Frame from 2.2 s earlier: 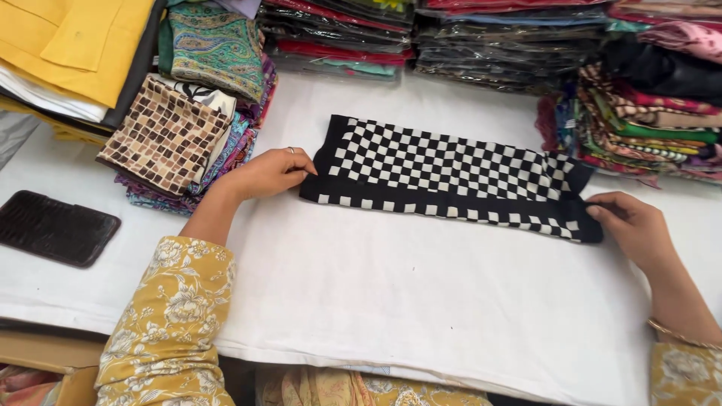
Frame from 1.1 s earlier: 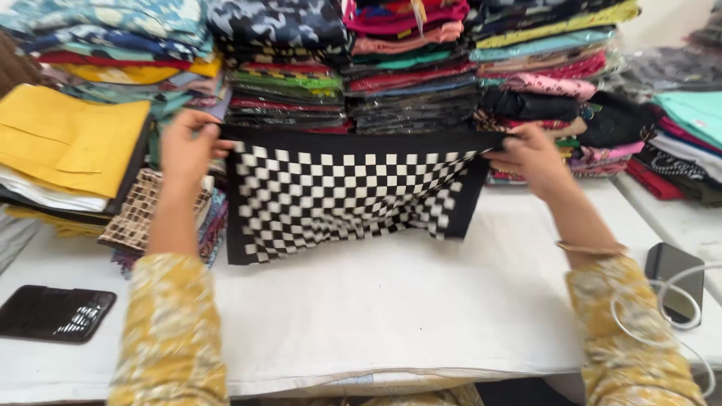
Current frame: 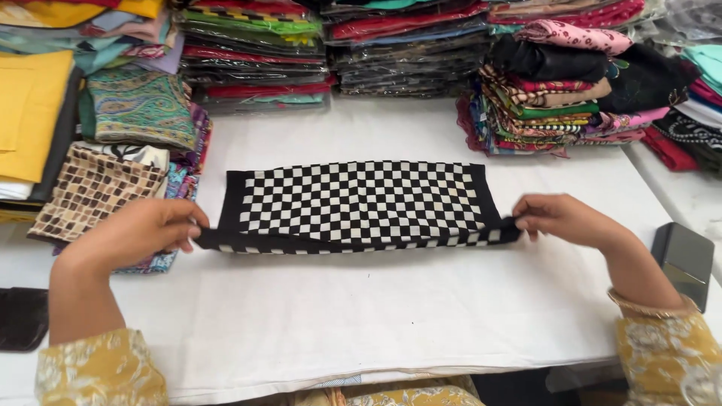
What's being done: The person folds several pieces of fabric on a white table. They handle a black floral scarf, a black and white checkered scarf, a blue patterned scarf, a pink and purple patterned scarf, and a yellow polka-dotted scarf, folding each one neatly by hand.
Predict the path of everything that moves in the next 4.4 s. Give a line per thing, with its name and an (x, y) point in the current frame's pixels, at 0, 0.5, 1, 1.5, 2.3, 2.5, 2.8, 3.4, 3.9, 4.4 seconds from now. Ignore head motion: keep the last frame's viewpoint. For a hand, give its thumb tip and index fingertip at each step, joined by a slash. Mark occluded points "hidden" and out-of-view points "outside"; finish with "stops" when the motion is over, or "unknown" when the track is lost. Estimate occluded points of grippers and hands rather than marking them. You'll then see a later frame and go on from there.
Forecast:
black and white checkered scarf: (359, 206) (360, 194) (370, 168) (405, 194) (389, 193) (377, 196) (331, 199) (330, 197) (329, 196) (366, 187)
left hand: (199, 228)/(205, 226) (235, 173)/(238, 163) (216, 144)/(218, 139) (215, 150)/(222, 127) (263, 167)/(270, 156) (268, 170)/(271, 156) (272, 166)/(272, 156) (268, 160)/(270, 153) (272, 170)/(273, 151) (289, 175)/(290, 160)
right hand: (518, 224)/(513, 222) (484, 173)/(485, 170) (525, 148)/(526, 140) (590, 152)/(597, 141) (515, 163)/(519, 160) (483, 142)/(486, 139) (328, 154)/(336, 150) (328, 141)/(330, 144) (383, 182)/(397, 175) (393, 158)/(401, 155)

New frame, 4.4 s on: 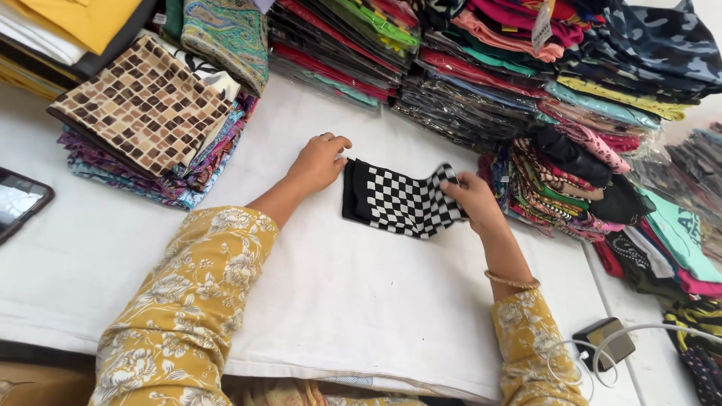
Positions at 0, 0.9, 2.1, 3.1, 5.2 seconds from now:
black and white checkered scarf: (400, 201) (378, 193) outside (564, 141) (603, 146)
left hand: (342, 161)/(347, 148) (361, 180)/(364, 158) (360, 195)/(364, 165) (364, 193)/(366, 165) unknown
right hand: (439, 186)/(443, 185) (401, 180)/(408, 187) (678, 170)/(694, 159) (560, 140)/(563, 130) (409, 221)/(403, 197)

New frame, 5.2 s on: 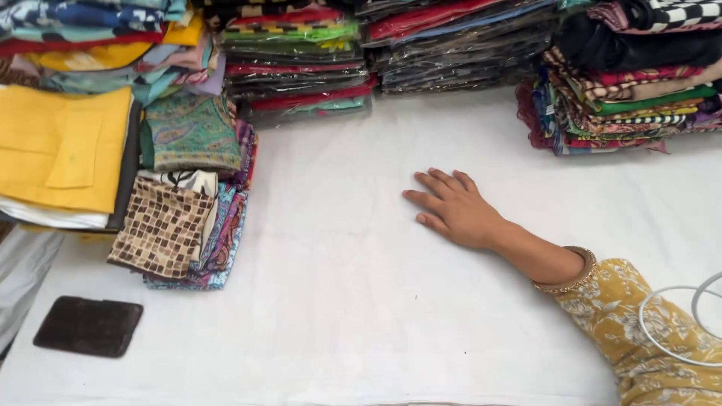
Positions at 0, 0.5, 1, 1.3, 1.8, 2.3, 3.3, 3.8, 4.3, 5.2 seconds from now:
blue-bordered patterned scarf: hidden hidden outside (91, 322) (146, 238) (360, 247) (267, 271) (363, 205) (395, 217) (400, 208)
pink and purple patterned scarf: hidden hidden outside (98, 342) stops
bunch of yellow, plaid and cream scarves: hidden hidden (4, 307) (54, 265) stops
right hand: (419, 219)/(408, 194) (421, 219)/(408, 194) (414, 215)/(400, 192) (413, 213)/(400, 190) (417, 210)/(404, 186) (406, 227)/(391, 187) (380, 265)/(354, 243) (504, 129)/(506, 111) (486, 118)/(486, 102) (491, 122)/(496, 106)

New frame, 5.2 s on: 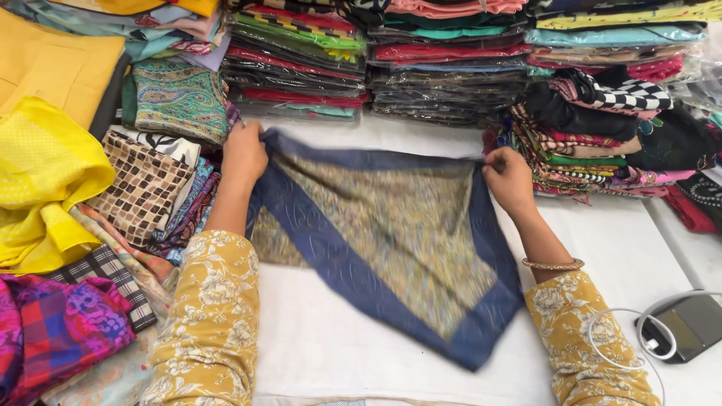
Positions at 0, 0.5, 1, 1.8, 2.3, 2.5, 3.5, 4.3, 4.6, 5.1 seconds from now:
blue-bordered patterned scarf: (384, 231) (382, 212) (380, 206) (357, 191) (350, 181) (348, 184) (339, 183) (386, 186) (384, 175) (363, 189)
left hand: (267, 150)/(265, 133) (341, 200)/(339, 164) (301, 190)/(311, 152) (277, 186)/(280, 175) (300, 200)/(297, 174) (298, 199)/(296, 175) (297, 200)/(295, 176) (295, 249)/(316, 220) (266, 224)/(289, 214) (213, 221)/(223, 211)
right hand: (481, 172)/(489, 159) (441, 196)/(440, 172) (440, 321)/(429, 285) (465, 169)/(462, 154) (501, 174)/(503, 164) (482, 174)/(484, 157) (394, 250)/(387, 213) (500, 249)/(498, 224) (494, 235)/(487, 219) (528, 242)/(515, 232)

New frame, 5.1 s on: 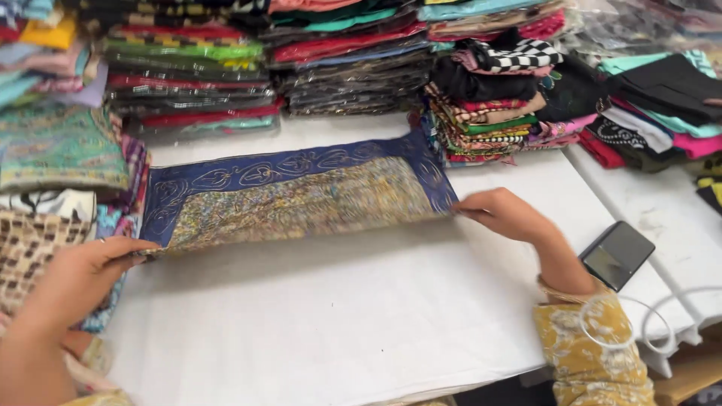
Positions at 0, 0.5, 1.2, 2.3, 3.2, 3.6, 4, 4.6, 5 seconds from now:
blue-bordered patterned scarf: (299, 197) (329, 287) (333, 273) (355, 230) (260, 260) (248, 264) (278, 245) (279, 245) (327, 227)
left hand: (144, 264)/(154, 250) (157, 292)/(158, 281) (174, 264)/(173, 250) (222, 270)/(217, 225) (192, 264)/(192, 220) (167, 242)/(171, 209) (246, 245)/(239, 215) (246, 245)/(241, 214) (241, 247)/(239, 217)
right hand: (470, 216)/(457, 209) (492, 245)/(483, 235) (479, 222)/(472, 209) (516, 233)/(493, 224) (217, 247)/(203, 246) (237, 212)/(210, 204) (332, 212)/(320, 192) (337, 218)/(334, 184) (380, 191)/(373, 165)

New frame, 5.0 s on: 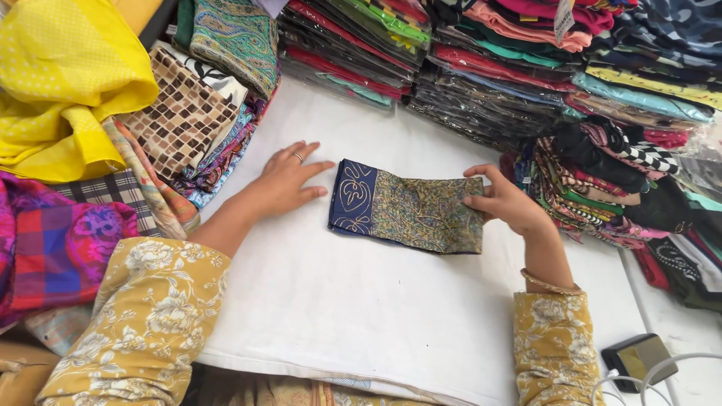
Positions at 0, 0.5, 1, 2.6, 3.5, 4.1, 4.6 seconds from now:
blue-bordered patterned scarf: (408, 210) (371, 209) (363, 211) (629, 132) (614, 170) outside outside
left hand: (325, 192)/(332, 166) (333, 208)/(339, 181) (335, 193)/(339, 162) (325, 189)/(332, 163) unknown
right hand: (466, 201)/(465, 177) (353, 181)/(350, 154) (354, 196)/(347, 169) (648, 155)/(662, 152) (589, 150)/(594, 142) outside outside

